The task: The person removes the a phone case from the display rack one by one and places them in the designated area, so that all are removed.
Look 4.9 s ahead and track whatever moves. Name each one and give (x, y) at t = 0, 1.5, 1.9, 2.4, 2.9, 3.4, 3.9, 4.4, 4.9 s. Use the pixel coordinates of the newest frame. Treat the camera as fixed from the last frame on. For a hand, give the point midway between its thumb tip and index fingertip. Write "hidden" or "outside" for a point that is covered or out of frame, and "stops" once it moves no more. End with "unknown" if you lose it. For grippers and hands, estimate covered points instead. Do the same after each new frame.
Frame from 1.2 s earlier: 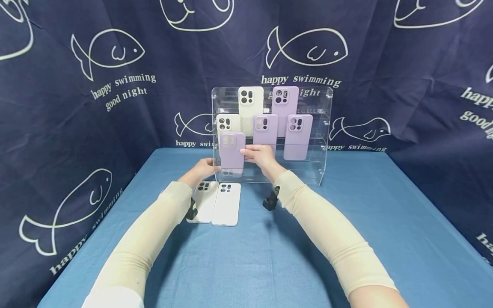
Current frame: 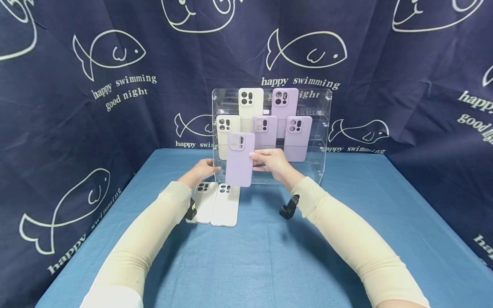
purple phone case: (240, 160) (249, 196) (250, 201) (249, 204) (247, 205) (244, 206) stops
right hand: (255, 154) (263, 189) (265, 194) (265, 198) (263, 199) (260, 199) (260, 199) (261, 198) (267, 192)

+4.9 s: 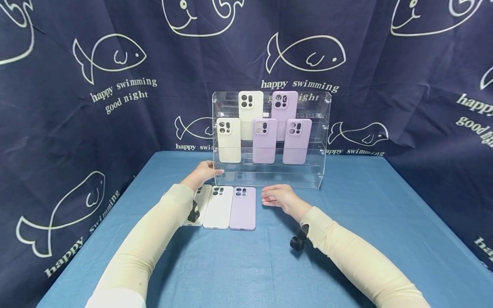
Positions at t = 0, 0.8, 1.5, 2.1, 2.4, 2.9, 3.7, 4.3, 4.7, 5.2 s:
purple phone case: (297, 141) (297, 141) (297, 141) (297, 141) (297, 141) (296, 142) (297, 137) (301, 126) (303, 121) (301, 130)
right hand: (267, 194) (282, 173) (292, 158) (309, 137) (313, 134) (310, 141) (312, 137) (315, 127) (320, 119) (318, 128)

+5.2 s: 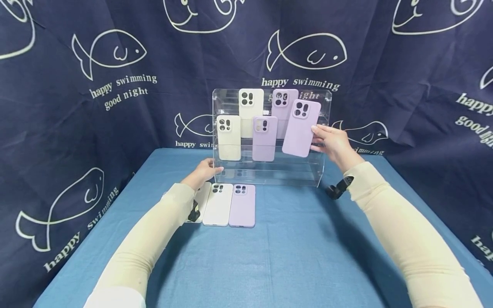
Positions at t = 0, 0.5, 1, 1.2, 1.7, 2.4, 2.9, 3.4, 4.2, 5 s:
purple phone case: (301, 128) (295, 144) (286, 164) (282, 169) (278, 183) (273, 196) (272, 203) (269, 206) stops
right hand: (318, 126) (310, 141) (302, 160) (298, 166) (293, 178) (287, 193) (286, 199) (283, 203) stops

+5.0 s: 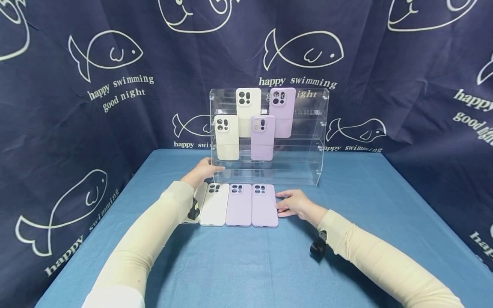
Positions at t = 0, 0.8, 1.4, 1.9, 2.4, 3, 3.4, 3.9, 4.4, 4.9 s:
right hand: (280, 202) (281, 202) (281, 201) (280, 194) (279, 180) (280, 164) (278, 149) (280, 135) (282, 127) (280, 130)

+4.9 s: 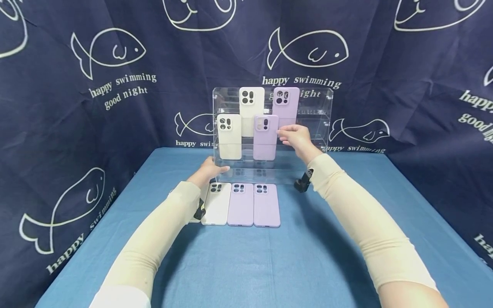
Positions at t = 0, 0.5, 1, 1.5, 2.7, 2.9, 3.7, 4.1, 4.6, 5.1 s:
purple phone case: (266, 137) (265, 138) (266, 137) (269, 128) (272, 120) (272, 123) (276, 144) (278, 154) (282, 166) (287, 178)
right hand: (284, 130) (280, 136) (281, 135) (285, 127) (289, 118) (290, 121) (293, 140) (296, 151) (300, 162) unknown

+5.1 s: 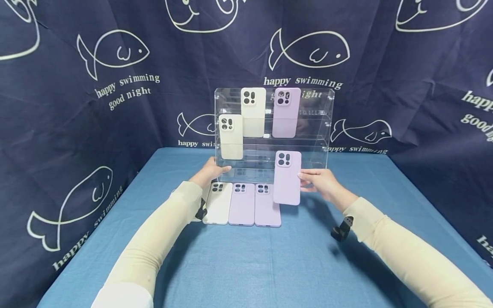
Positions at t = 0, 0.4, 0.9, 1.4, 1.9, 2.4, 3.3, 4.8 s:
purple phone case: (288, 178) (291, 187) (295, 197) (296, 204) (294, 205) (293, 206) (287, 207) (285, 206)

